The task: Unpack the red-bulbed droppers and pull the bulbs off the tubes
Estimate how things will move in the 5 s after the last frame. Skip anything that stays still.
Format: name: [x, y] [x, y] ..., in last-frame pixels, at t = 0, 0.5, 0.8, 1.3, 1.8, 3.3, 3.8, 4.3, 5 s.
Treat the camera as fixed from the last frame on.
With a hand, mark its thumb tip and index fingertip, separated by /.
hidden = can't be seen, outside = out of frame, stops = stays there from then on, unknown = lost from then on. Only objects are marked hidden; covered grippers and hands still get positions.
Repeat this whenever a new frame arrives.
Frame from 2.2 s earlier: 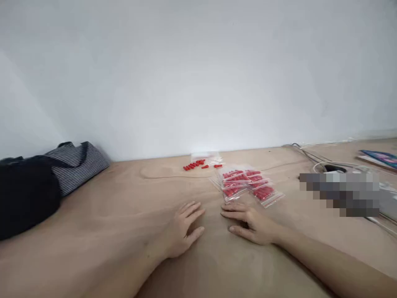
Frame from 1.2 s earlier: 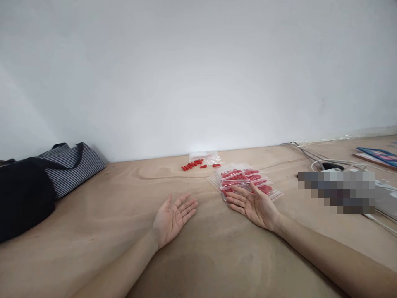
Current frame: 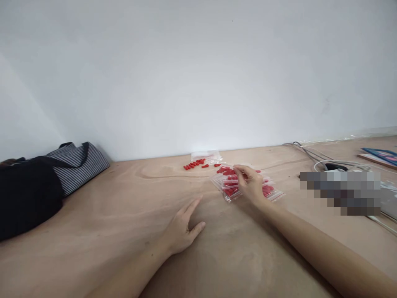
clear zip bag: [226, 177] [199, 200] [197, 198] [197, 197] [199, 197] [200, 197] [200, 198] [198, 200] [197, 205]
left hand: [202, 222]/[204, 198] [205, 224]/[209, 210] [208, 214]/[213, 217] [206, 212]/[206, 216] [209, 215]/[206, 218] [211, 215]/[213, 217] [212, 216]/[211, 221] [208, 212]/[209, 215] [193, 218]/[199, 203]
right hand: [237, 171]/[232, 169] [214, 211]/[209, 212] [216, 207]/[212, 203] [216, 209]/[211, 211] [212, 209]/[213, 211] [216, 213]/[220, 217] unknown

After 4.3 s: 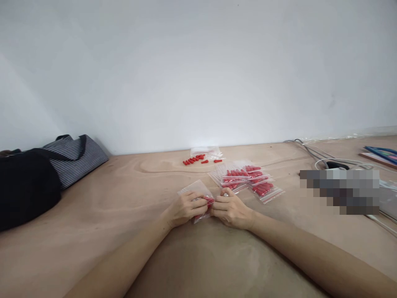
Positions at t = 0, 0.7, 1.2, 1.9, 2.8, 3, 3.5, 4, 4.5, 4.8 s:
clear zip bag: [197, 195] [196, 200] [195, 202] [194, 202] [196, 204] [196, 204] [193, 204] [184, 205] [174, 200] [174, 200]
bunch of red-bulbed droppers: hidden hidden hidden hidden [205, 209] [207, 209] [211, 204] [219, 205] [218, 193] [210, 181]
bunch of red-bulbed droppers: hidden hidden hidden hidden hidden hidden [199, 200] [188, 200] [180, 196] [180, 196]
left hand: [206, 208]/[207, 211] [191, 213]/[197, 199] [194, 221]/[200, 202] [194, 214]/[199, 201] [192, 213]/[197, 200] [191, 213]/[196, 199] [186, 212]/[189, 199] [182, 215]/[185, 199] [175, 209]/[183, 197] [176, 209]/[184, 197]
right hand: [213, 208]/[215, 215] [215, 207]/[210, 203] [212, 208]/[206, 206] [205, 205]/[200, 202] [208, 218]/[210, 206] [209, 216]/[211, 209] [221, 212]/[216, 204] [215, 212]/[217, 199] [220, 196]/[221, 199] [211, 185]/[209, 186]

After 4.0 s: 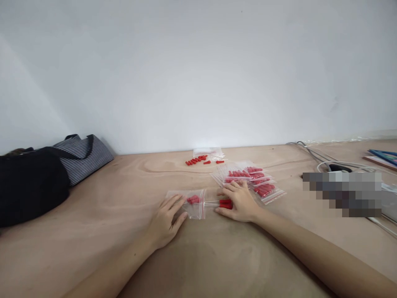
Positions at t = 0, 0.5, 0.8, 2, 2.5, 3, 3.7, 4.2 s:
clear zip bag: [187, 204] [178, 199] [178, 199] [189, 205] [190, 206] [191, 210] [173, 199] [158, 191]
bunch of red-bulbed droppers: [221, 204] [220, 193] [212, 181] [214, 189] stops
bunch of red-bulbed droppers: [191, 199] [183, 195] [183, 195] [195, 204] [198, 208] [215, 211] [209, 194] [210, 189]
left hand: [185, 213]/[188, 198] [179, 207]/[186, 196] [180, 208]/[187, 197] [188, 210]/[195, 199] [190, 213]/[197, 200] [189, 215]/[197, 202] [182, 207]/[185, 199] [163, 197]/[167, 190]
right hand: [217, 211]/[219, 198] [221, 196]/[222, 199] [213, 185]/[211, 186] [205, 205]/[204, 202] [203, 213]/[202, 204] [219, 216]/[213, 212] [211, 190]/[215, 190] [205, 193]/[209, 189]

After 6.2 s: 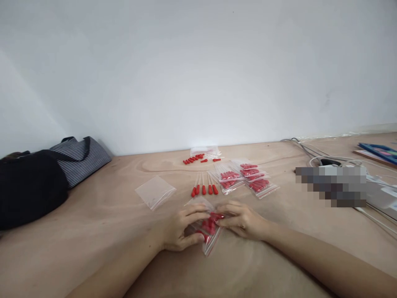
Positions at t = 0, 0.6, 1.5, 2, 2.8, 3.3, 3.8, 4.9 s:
clear zip bag: [203, 223] [195, 215] [195, 226] [195, 226] [194, 226] [193, 228] [196, 226] [197, 218]
left hand: [204, 238]/[212, 218] [212, 223]/[213, 203] [210, 207]/[210, 213] [208, 203]/[212, 213] [209, 203]/[213, 214] [212, 213]/[213, 217] [209, 209]/[210, 214] [200, 229]/[209, 209]
right hand: [224, 226]/[217, 227] [220, 209]/[224, 208] [218, 212]/[216, 215] [217, 216]/[215, 218] [216, 215]/[215, 219] [216, 213]/[220, 219] [220, 212]/[221, 215] [216, 228]/[216, 218]

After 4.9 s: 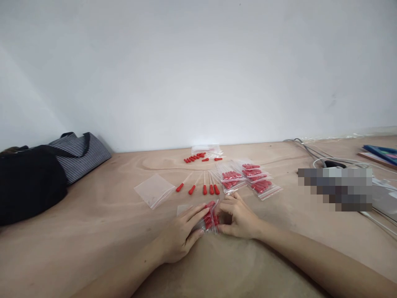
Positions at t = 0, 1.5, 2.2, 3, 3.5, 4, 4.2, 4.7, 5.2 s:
clear zip bag: [197, 219] [202, 223] [202, 223] [202, 223] [200, 224] [200, 225] [200, 225] [200, 226] [200, 220]
bunch of red-bulbed droppers: [187, 186] [187, 186] [194, 190] stops
bunch of red-bulbed droppers: [210, 220] [249, 185] [205, 181] [204, 184] stops
left hand: [200, 230]/[210, 209] [192, 209]/[197, 197] [200, 194]/[197, 182] [203, 193]/[202, 186] [197, 189]/[201, 179] [206, 190]/[208, 183] [206, 193]/[208, 182] [203, 197]/[199, 174] [201, 226]/[208, 210]
right hand: [217, 230]/[217, 219] [247, 193]/[257, 195] [205, 183]/[209, 181] [228, 210]/[228, 211] [220, 219]/[218, 213] [222, 220]/[209, 217] [223, 220]/[209, 217] [223, 219]/[209, 216] [215, 223]/[210, 209]

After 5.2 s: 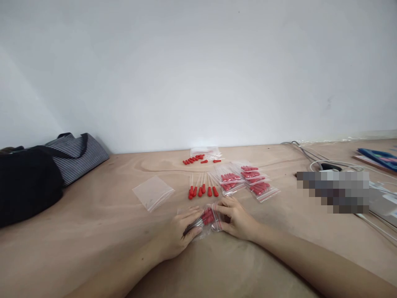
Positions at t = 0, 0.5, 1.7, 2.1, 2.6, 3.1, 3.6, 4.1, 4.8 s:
clear zip bag: [199, 222] [201, 226] [202, 227] [202, 229] [202, 231] [202, 230] [195, 228] [152, 190] [149, 191]
bunch of red-bulbed droppers: [206, 218] [209, 220] [211, 223] [213, 225] [219, 227] [232, 219] [234, 217] [235, 202] [203, 187]
left hand: [200, 228]/[207, 212] [201, 232]/[205, 209] [203, 240]/[204, 210] [204, 243]/[203, 210] [203, 243]/[202, 210] [194, 238]/[195, 205] [182, 234]/[179, 220] [145, 184]/[139, 182] [202, 196]/[201, 181]
right hand: [214, 226]/[209, 211] [213, 231]/[212, 215] [216, 232]/[215, 219] [216, 236]/[216, 222] [222, 236]/[223, 227] [234, 232]/[229, 215] [231, 224]/[236, 223] [230, 204]/[237, 211] [207, 183]/[207, 181]

